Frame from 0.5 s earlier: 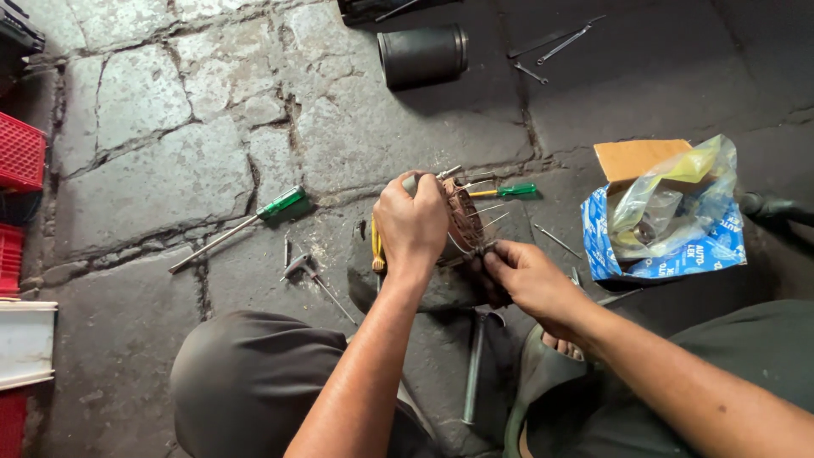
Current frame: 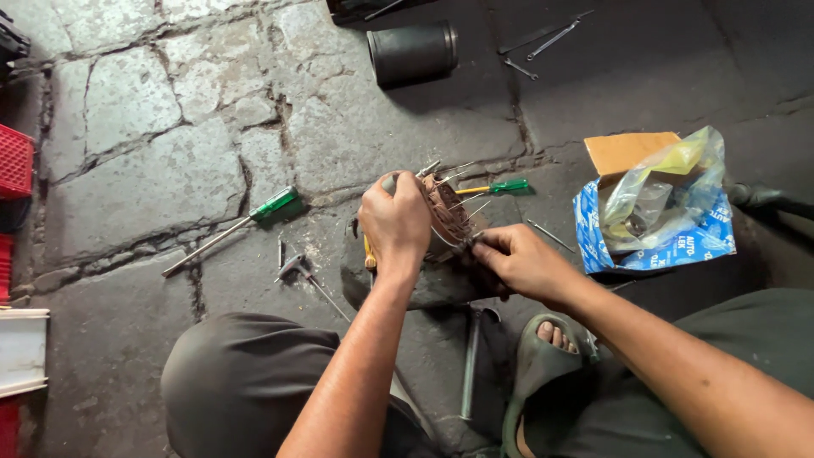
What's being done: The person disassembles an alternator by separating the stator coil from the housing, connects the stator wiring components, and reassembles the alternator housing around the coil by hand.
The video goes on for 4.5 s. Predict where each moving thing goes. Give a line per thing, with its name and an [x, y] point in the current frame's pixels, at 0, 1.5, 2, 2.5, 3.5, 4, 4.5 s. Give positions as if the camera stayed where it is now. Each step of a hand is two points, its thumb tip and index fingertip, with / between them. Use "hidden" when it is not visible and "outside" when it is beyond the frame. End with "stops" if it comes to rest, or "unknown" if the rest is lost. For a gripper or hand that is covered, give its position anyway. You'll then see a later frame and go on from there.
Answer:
alternator housing with copper stator coil: [439, 220] [461, 253] [471, 285] [453, 274] [438, 249] [468, 207] [481, 205]
small steel wrench: [472, 242] [622, 239] [702, 352] [568, 234] [555, 235] hidden hidden
left hand: [404, 176]/[418, 187] [392, 219]/[433, 199] [395, 227]/[466, 199] [427, 216]/[463, 199] [408, 216]/[463, 198] [380, 223]/[464, 234] [388, 220]/[473, 246]
right hand: [474, 247]/[466, 258] [553, 249]/[553, 231] [589, 331]/[598, 298] [494, 321]/[513, 287] [501, 225]/[481, 183] [611, 93]/[569, 176] [618, 91]/[573, 180]

